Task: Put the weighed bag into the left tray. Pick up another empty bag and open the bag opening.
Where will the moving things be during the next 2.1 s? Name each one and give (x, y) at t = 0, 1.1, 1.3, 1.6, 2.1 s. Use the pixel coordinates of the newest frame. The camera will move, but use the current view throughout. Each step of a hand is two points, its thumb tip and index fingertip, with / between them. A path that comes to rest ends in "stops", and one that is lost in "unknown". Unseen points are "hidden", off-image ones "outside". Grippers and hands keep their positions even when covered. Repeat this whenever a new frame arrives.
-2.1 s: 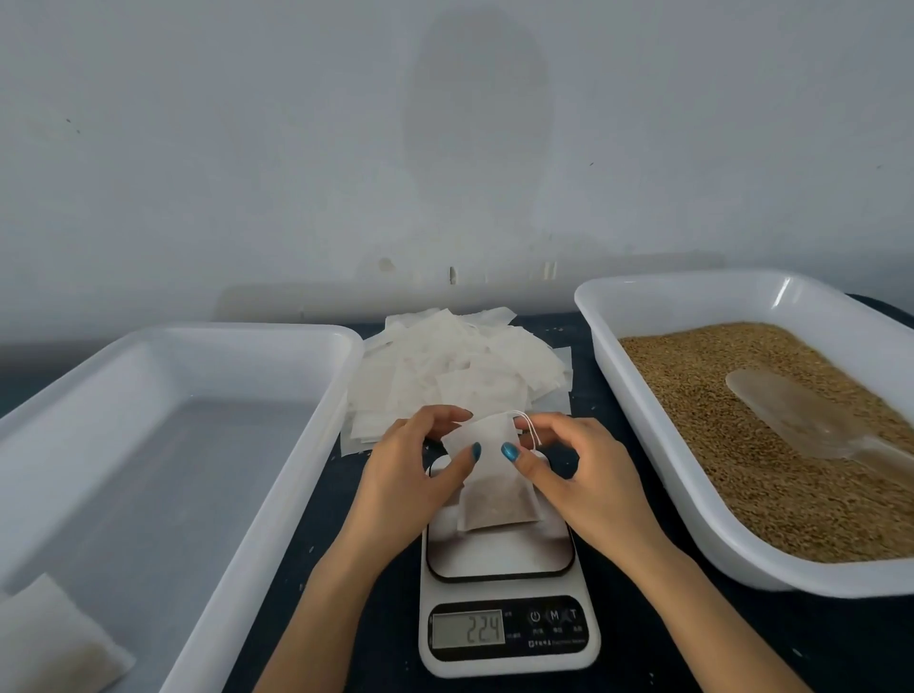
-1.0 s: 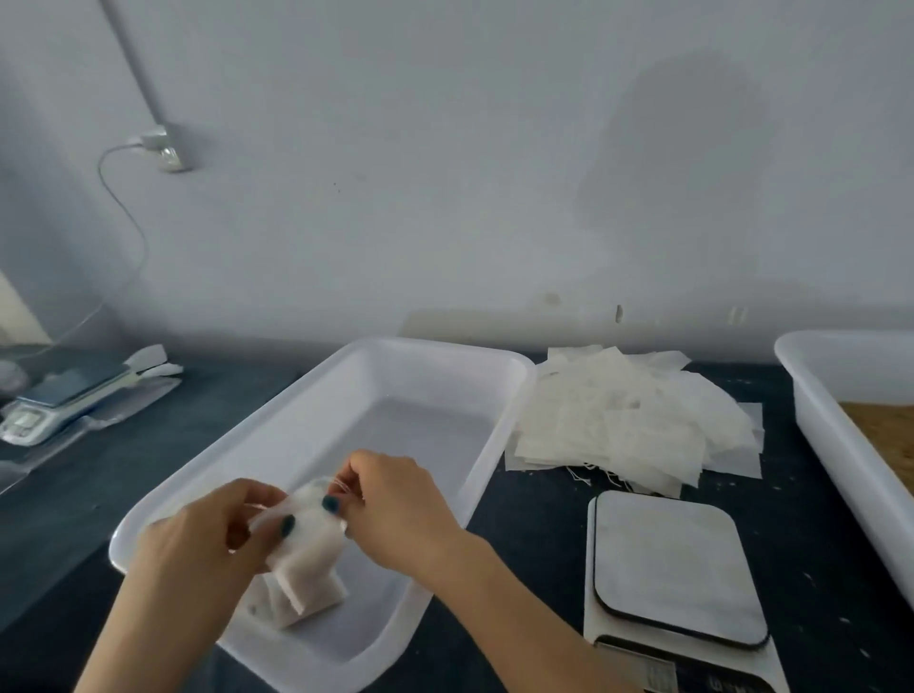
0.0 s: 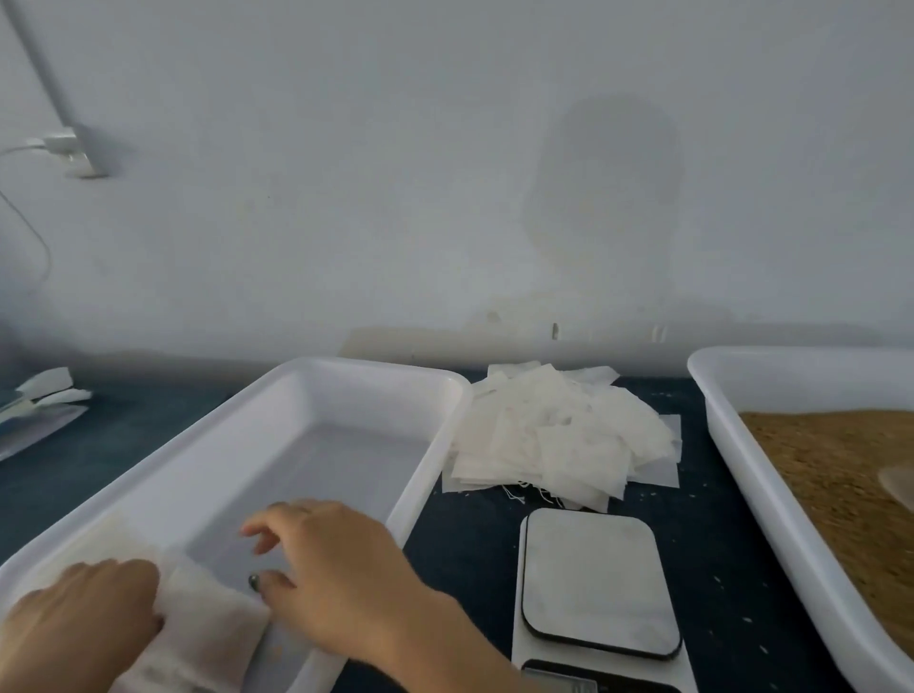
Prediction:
white drawstring bag: (203, 629) hidden hidden (253, 599) (253, 599)
white drawstring bag: hidden (587, 455) (585, 439) (587, 460) (596, 474)
left hand: (152, 625)/(124, 616) (576, 432)/(579, 436) (556, 418)/(561, 430) (556, 443)/(564, 449) (622, 503)/(583, 403)
right hand: (258, 563)/(244, 518) (643, 493)/(631, 473) (635, 484)/(631, 458) (624, 470)/(625, 450) (625, 481)/(636, 473)

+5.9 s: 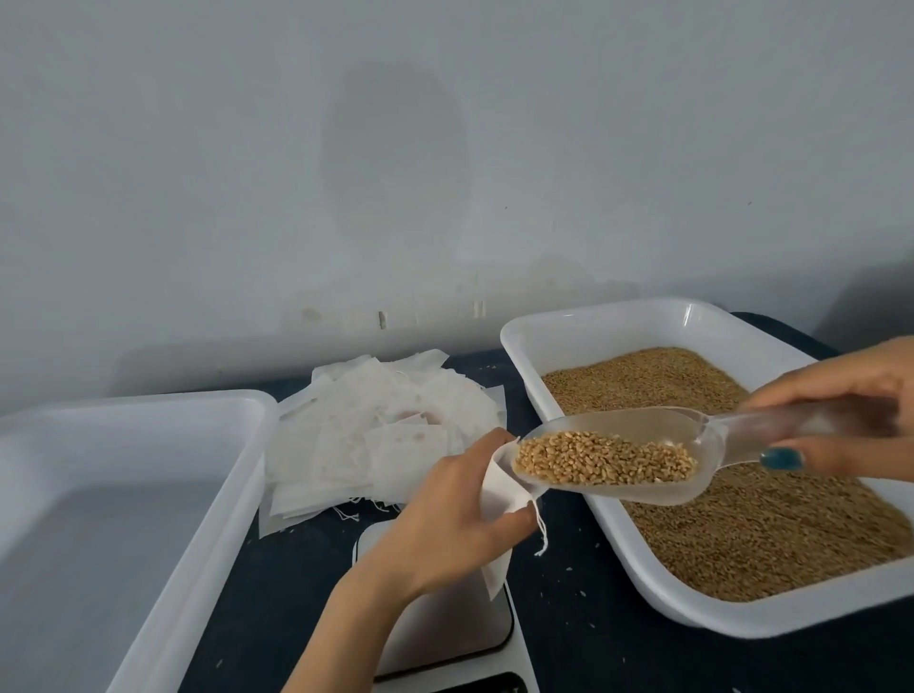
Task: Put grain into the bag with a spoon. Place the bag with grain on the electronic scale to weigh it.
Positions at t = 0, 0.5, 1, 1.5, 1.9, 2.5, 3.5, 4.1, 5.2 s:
white drawstring bag: hidden hidden hidden hidden hidden (463, 474) (420, 521) (419, 522) outside

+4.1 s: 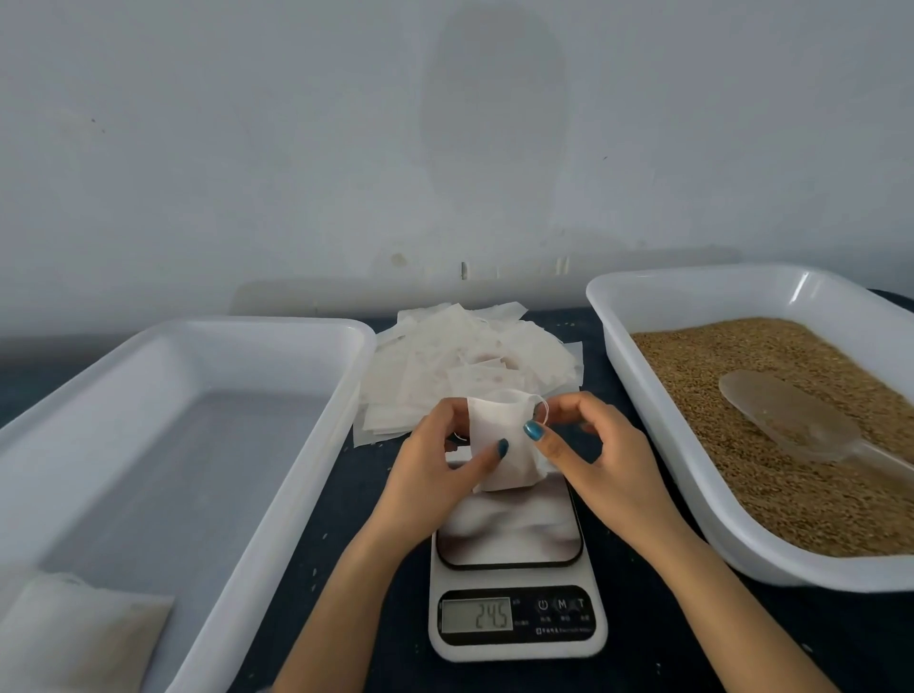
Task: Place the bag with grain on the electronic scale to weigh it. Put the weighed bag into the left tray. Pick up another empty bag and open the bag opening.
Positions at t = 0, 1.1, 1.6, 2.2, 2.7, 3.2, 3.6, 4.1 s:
white drawstring bag: (506, 442) (73, 631) (75, 669) (106, 613) stops
white drawstring bag: hidden hidden hidden hidden (502, 391) (496, 367) (522, 364) (515, 427)
left hand: (501, 443)/(488, 416) outside outside (456, 390)/(466, 377) (488, 404)/(501, 388) (461, 352)/(475, 366) (513, 369)/(509, 357) (507, 431)/(502, 409)
right hand: (533, 428)/(534, 415) (58, 545)/(95, 530) (67, 610)/(50, 571) (456, 422)/(436, 394) (561, 434)/(548, 408) (551, 405)/(545, 388) (549, 395)/(546, 383) (551, 395)/(545, 382)

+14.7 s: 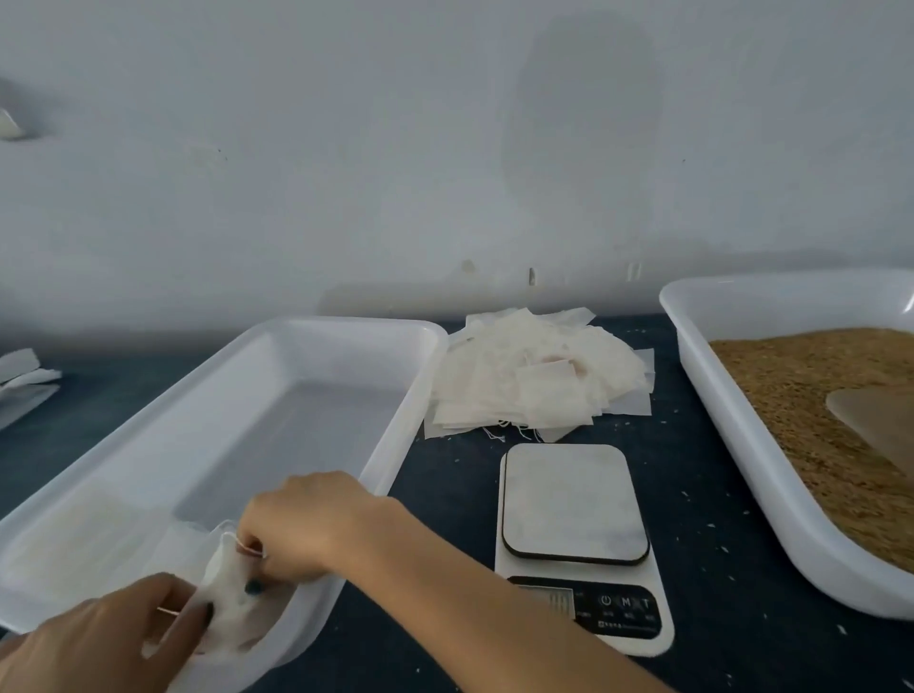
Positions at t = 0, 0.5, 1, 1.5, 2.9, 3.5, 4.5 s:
white drawstring bag: (236, 597) (264, 562) (266, 552) stops
white drawstring bag: hidden hidden (558, 404) (558, 387) (592, 405) (575, 398) hidden
right hand: (253, 567)/(281, 557) (268, 527)/(281, 514) (523, 373)/(508, 359) (625, 414)/(614, 399) (600, 376)/(595, 374) (588, 389)/(592, 390) unknown

